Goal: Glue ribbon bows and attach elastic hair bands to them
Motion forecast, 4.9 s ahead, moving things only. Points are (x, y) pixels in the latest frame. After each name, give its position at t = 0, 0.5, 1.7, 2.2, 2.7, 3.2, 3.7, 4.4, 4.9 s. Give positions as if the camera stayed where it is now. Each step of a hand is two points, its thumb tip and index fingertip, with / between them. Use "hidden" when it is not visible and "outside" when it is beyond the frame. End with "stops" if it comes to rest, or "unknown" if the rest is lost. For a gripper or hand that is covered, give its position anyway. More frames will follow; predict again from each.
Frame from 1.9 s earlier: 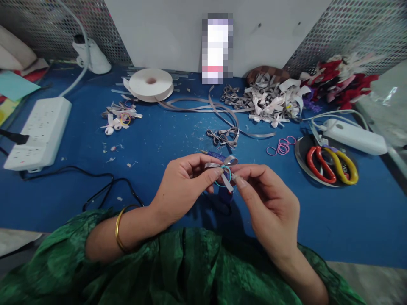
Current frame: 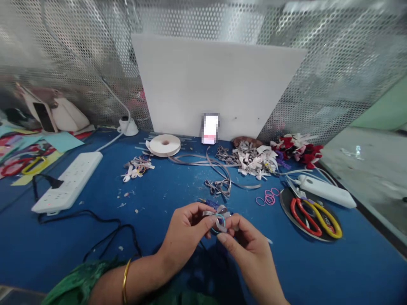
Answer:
grey ribbon bow with teal elastic band: (219, 219) (230, 219) (216, 218) (213, 217) (215, 220) (215, 218) (216, 220) stops
left hand: (220, 215)/(217, 214) (228, 220)/(230, 220) (219, 215)/(219, 216) (217, 216)/(218, 217) (217, 218)/(219, 218) stops
right hand: (219, 232)/(223, 232) (228, 224)/(235, 234) (254, 214)/(247, 200) (228, 221)/(222, 212) (224, 221)/(222, 217) (225, 223)/(222, 217) (223, 224)/(222, 224) (224, 226)/(222, 222) (226, 221)/(227, 222)

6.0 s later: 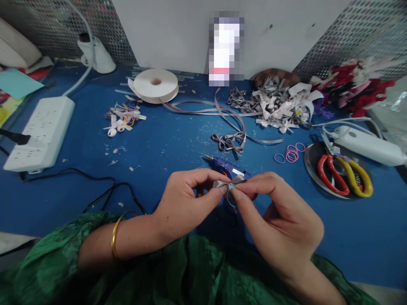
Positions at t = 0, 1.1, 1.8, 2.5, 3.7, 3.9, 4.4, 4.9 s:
right hand: (236, 193)/(240, 196) (244, 188)/(249, 191) (248, 186)/(253, 190) (235, 190)/(237, 193) (235, 192)/(238, 194) (239, 192)/(242, 194) (237, 190)/(241, 196) (236, 193)/(239, 196)

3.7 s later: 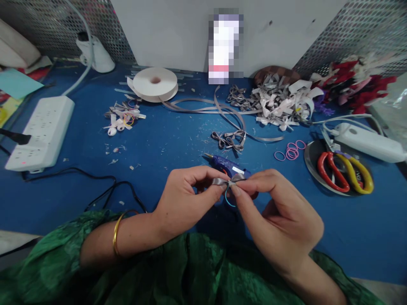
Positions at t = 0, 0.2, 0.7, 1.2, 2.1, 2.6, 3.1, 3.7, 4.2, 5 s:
small grey scrap: hidden hidden hidden hidden hidden (266, 175) (242, 174) (240, 179) (237, 183) hidden
left hand: (226, 184)/(230, 183) (227, 184)/(231, 183) (227, 186)/(231, 183) (227, 186)/(231, 184) (229, 185)/(231, 184) (230, 182)/(232, 183) (229, 178)/(230, 181) (234, 183)/(230, 186) (233, 184)/(230, 190) (234, 170)/(228, 171)
right hand: (235, 189)/(238, 191) (239, 188)/(241, 190) (237, 188)/(240, 192) (235, 190)/(238, 193) (234, 187)/(237, 192) (264, 174)/(269, 176) (246, 174)/(247, 176) (243, 179)/(244, 179) (241, 182)/(240, 182) (269, 157)/(263, 161)

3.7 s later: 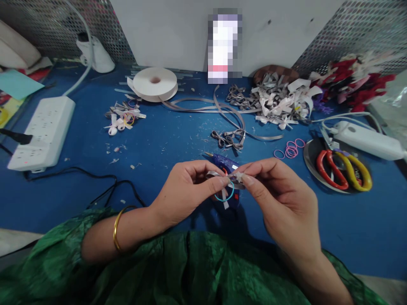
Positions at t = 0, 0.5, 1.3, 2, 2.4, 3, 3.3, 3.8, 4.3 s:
grey ribbon bow with teal elastic band: (226, 183) (226, 186) (226, 177) (234, 123) (239, 125) (239, 139) (236, 143) (231, 132) (232, 142)
left hand: (234, 180)/(230, 183) (232, 181)/(230, 187) (233, 167)/(228, 168) (237, 119)/(234, 124) (244, 96)/(244, 124) (237, 137)/(236, 141) (232, 140)/(231, 145) (227, 124)/(229, 133) (225, 130)/(229, 138)
right hand: (243, 177)/(243, 177) (240, 179)/(239, 179) (268, 156)/(263, 159) (242, 117)/(241, 126) (258, 113)/(253, 128) (247, 130)/(246, 144) (243, 133)/(244, 149) (239, 137)/(237, 134) (218, 146)/(228, 175)

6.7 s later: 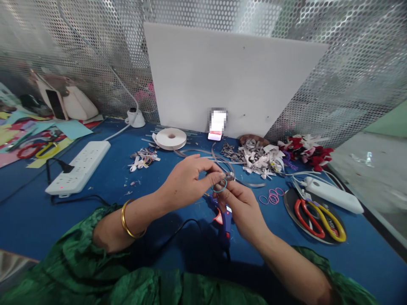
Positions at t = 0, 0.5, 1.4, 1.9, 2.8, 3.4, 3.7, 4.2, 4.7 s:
white ribbon bow: hidden hidden hidden hidden hidden hidden hidden (243, 196) (214, 221)
left hand: (222, 173)/(223, 179) (217, 178)/(220, 183) (154, 146)/(152, 138) (209, 234)/(216, 221) (220, 240)/(225, 244) (221, 242)/(226, 246) (220, 239)/(226, 243) (216, 214)/(218, 207) (215, 209)/(214, 212)
right hand: (215, 184)/(217, 200) (212, 187)/(217, 203) (280, 183)/(278, 186) (280, 185)/(277, 186) (261, 181)/(265, 176) (265, 179)/(270, 174) (260, 175)/(264, 173) (257, 199)/(255, 203) (227, 225)/(224, 225)

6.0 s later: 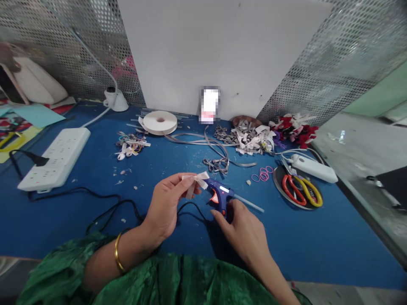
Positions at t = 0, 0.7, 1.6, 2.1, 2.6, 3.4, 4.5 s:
white ribbon bow: (196, 180) (188, 175) (204, 184) stops
blue hot glue gun: (221, 194) (237, 193) (243, 219) (238, 218) stops
left hand: (197, 177)/(199, 179) (187, 172)/(191, 175) (204, 179)/(210, 183) (205, 181)/(212, 184) (206, 182)/(212, 183) (205, 182)/(211, 183) (205, 182)/(209, 183)
right hand: (214, 211)/(226, 212) (234, 210)/(232, 203) (228, 233)/(224, 222) (223, 229)/(222, 225) (224, 227)/(224, 227) stops

